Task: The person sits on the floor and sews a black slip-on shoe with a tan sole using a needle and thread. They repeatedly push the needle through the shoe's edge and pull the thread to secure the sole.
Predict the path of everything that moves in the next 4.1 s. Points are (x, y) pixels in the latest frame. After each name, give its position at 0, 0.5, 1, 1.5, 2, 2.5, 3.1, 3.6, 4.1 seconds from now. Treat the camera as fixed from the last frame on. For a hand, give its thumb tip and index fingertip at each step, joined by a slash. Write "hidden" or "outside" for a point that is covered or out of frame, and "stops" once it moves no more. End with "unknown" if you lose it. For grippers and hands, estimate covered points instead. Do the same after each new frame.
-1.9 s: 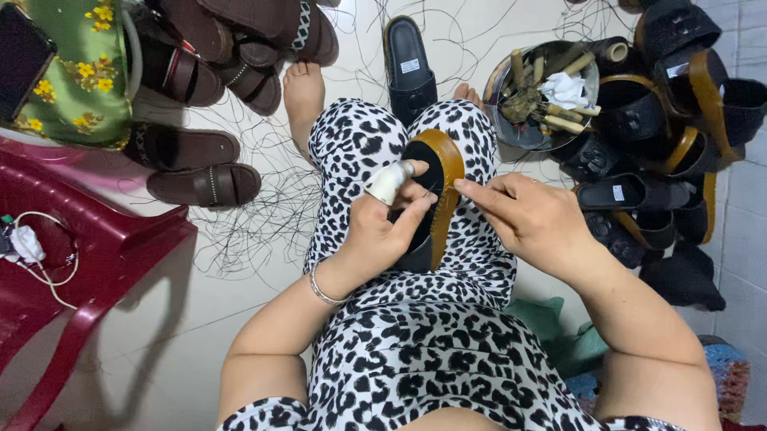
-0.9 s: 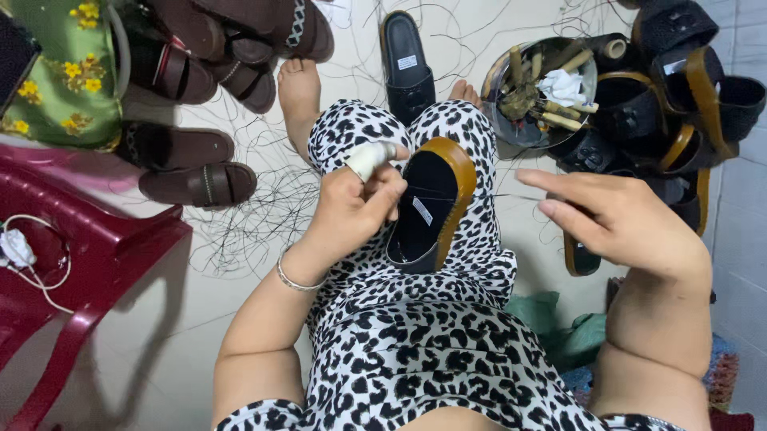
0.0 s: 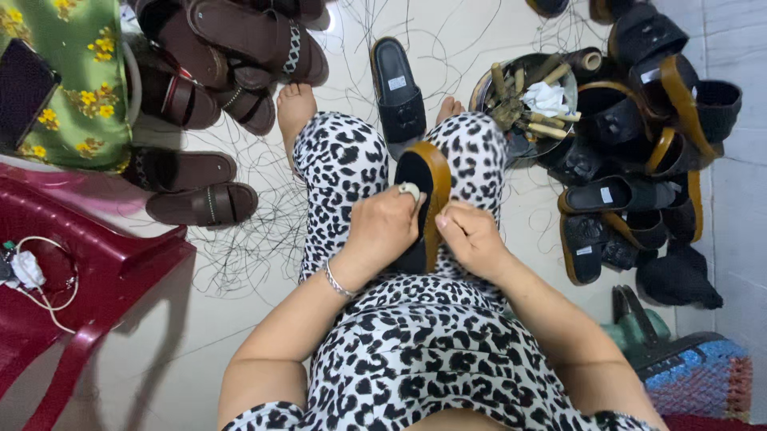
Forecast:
wooden-handled sewing awl: hidden hidden hidden hidden (507, 203) (481, 204) (478, 201) (462, 196) (468, 197)
left hand: (423, 197)/(406, 218) (404, 195)/(418, 194) (372, 248)/(364, 254) (193, 93)/(238, 86) (424, 221)/(421, 193) (320, 163)/(294, 139) (437, 220)/(411, 148) (422, 215)/(411, 211) (425, 211)/(422, 199)
right hand: (441, 214)/(445, 239) (442, 201)/(435, 199) (673, 119)/(699, 106) (477, 209)/(466, 236) (464, 202)/(461, 168) (470, 221)/(439, 197) (470, 216)/(444, 189) (441, 199)/(431, 175) (454, 207)/(438, 184)

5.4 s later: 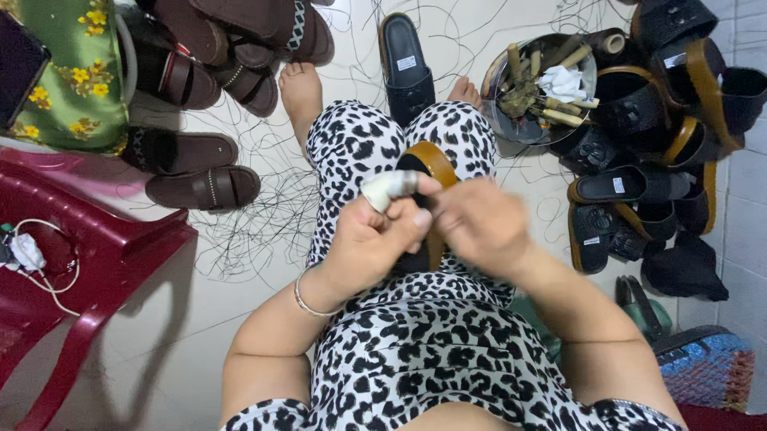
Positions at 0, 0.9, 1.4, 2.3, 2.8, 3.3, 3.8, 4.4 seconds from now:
wooden-handled sewing awl: hidden hidden (524, 195) (497, 188) (475, 184) (481, 186) (549, 190) (493, 188)
left hand: (420, 213)/(428, 184) (243, 66)/(288, 72) (471, 218)/(450, 168) (442, 213)/(418, 145) (444, 207)/(417, 150) (437, 253)/(449, 226) (418, 191)/(428, 163) (428, 204)/(422, 167)
right hand: (448, 199)/(446, 190) (483, 202)/(478, 222) (482, 184)/(479, 192) (493, 205)/(457, 184) (451, 190)/(457, 177) (458, 193)/(458, 173) (546, 198)/(507, 169) (491, 202)/(455, 181)

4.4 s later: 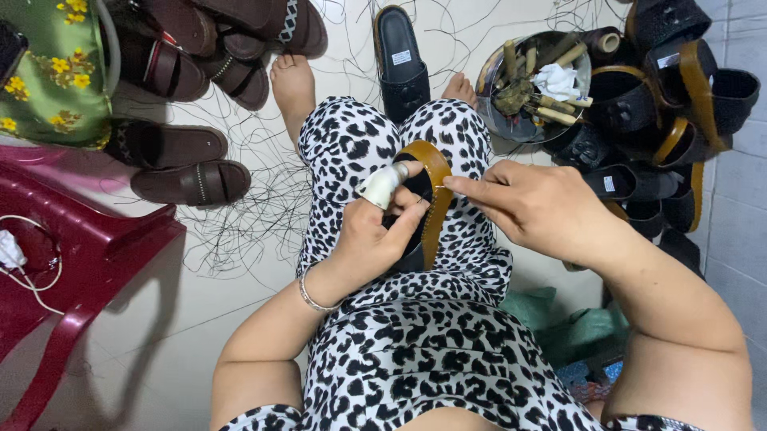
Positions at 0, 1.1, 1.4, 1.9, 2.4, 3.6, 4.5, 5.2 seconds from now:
wooden-handled sewing awl: (488, 189) (557, 188) (522, 192) (469, 227) hidden (510, 172) (499, 183) (485, 181)
black sewing thread: (422, 192) (465, 188) (470, 195) hidden hidden hidden hidden hidden
left hand: (423, 205)/(417, 168) (433, 182)/(426, 174) (447, 197)/(438, 145) (397, 182)/(382, 135) (383, 231)/(359, 248) (410, 208)/(425, 182) (443, 207)/(410, 167) (426, 207)/(419, 200)
right hand: (485, 203)/(450, 182) (565, 195)/(536, 173) (511, 194)/(493, 190) (469, 215)/(441, 207) (757, 61)/(750, 59) (468, 174)/(455, 139) (498, 198)/(457, 175) (460, 189)/(445, 163)

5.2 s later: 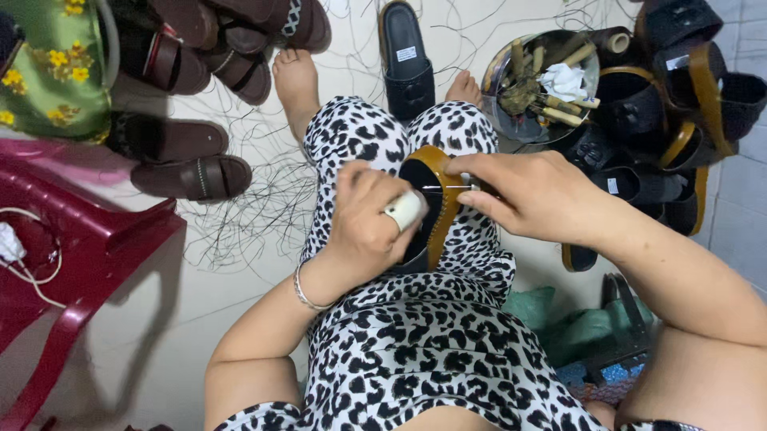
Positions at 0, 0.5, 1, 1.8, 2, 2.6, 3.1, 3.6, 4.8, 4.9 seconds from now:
black slip-on shoe with tan sole: (429, 210) (436, 211) (433, 211) (420, 214) (420, 214) (420, 214) (420, 214) (422, 230) (421, 200) (422, 198)
wooden-handled sewing awl: (489, 187) (495, 197) (511, 209) hidden hidden hidden (494, 236) (462, 202) (491, 226) (491, 225)
left hand: (429, 212)/(422, 204) (434, 207)/(432, 200) (445, 193)/(443, 165) (361, 208)/(366, 210) (375, 233)/(378, 241) (213, 87)/(254, 86) (410, 200)/(408, 184) (299, 187)/(245, 172) (435, 239)/(413, 167) (436, 237)/(414, 168)
right hand: (463, 194)/(449, 167) (486, 204)/(465, 187) (493, 185)/(488, 203) (736, 34)/(727, 40) (678, 74)/(692, 50) (493, 168)/(483, 210) (445, 213)/(438, 216) (437, 203)/(427, 152) (474, 239)/(451, 217) (477, 237)/(453, 218)

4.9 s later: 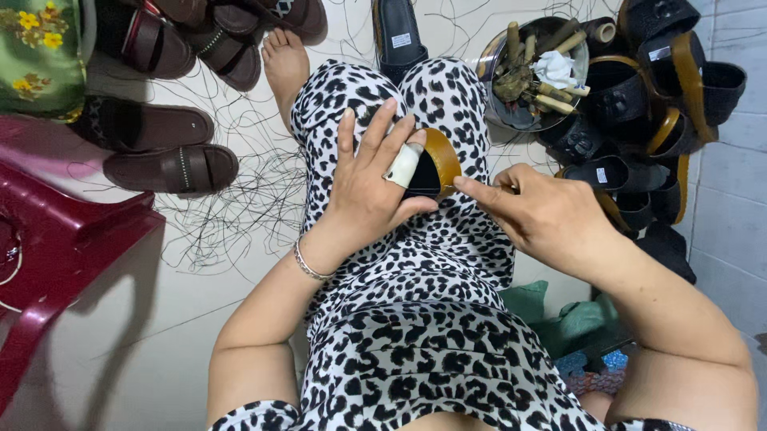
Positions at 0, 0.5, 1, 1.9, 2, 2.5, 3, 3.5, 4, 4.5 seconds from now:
wooden-handled sewing awl: (503, 190) (496, 183) (481, 186) (521, 194) (509, 212) (505, 210) hidden hidden hidden (521, 161)
left hand: (444, 208)/(423, 132) (454, 198)/(420, 142) (440, 208)/(434, 203) (453, 201)/(446, 161) (441, 182)/(439, 165) (415, 180)/(418, 167) (437, 213)/(443, 194) (391, 224)/(403, 219) (238, 102)/(285, 108) (315, 165)/(320, 166)
right hand: (488, 205)/(463, 185) (473, 194)/(471, 165) (463, 187)/(460, 174) (500, 188)/(487, 184) (503, 178)/(501, 204) (478, 205)/(471, 223) (446, 203)/(441, 205) (571, 129)/(580, 105) (526, 158)/(502, 205) (497, 187)/(494, 127)

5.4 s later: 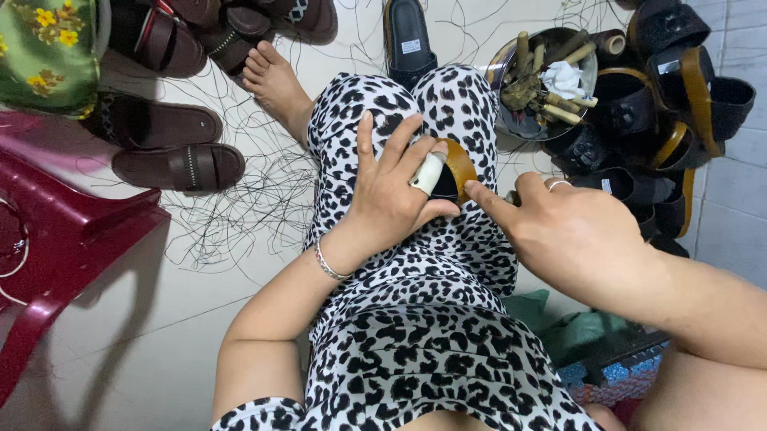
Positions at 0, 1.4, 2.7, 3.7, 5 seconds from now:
wooden-handled sewing awl: (513, 199) (509, 186) (509, 186) (510, 199) (492, 198)
left hand: (469, 212)/(440, 146) (458, 207)/(441, 138) (458, 209)/(439, 142) (442, 213)/(447, 185) (430, 240)/(435, 214)
right hand: (535, 218)/(476, 184) (489, 151)/(482, 144) (490, 200)/(491, 203) (491, 203)/(478, 189) (478, 198)/(474, 189)

